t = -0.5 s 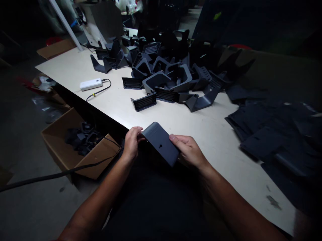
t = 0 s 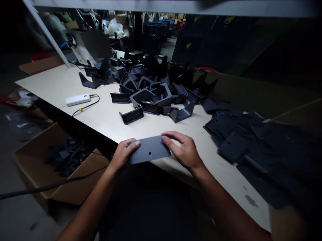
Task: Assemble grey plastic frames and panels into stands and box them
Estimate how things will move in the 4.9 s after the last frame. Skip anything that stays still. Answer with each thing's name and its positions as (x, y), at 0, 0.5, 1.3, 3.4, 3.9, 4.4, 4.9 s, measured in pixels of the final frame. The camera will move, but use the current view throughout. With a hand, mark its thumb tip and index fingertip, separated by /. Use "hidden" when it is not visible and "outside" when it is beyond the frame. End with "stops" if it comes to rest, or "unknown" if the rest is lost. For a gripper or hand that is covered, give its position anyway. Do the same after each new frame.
grey plastic stand: (149, 149) (146, 143) (124, 152) hidden hidden hidden hidden
left hand: (140, 142)/(134, 152) (138, 134)/(145, 139) (114, 138)/(120, 142) unknown
right hand: (162, 139)/(161, 137) (151, 148)/(146, 147) (129, 145)/(132, 145) outside outside unknown

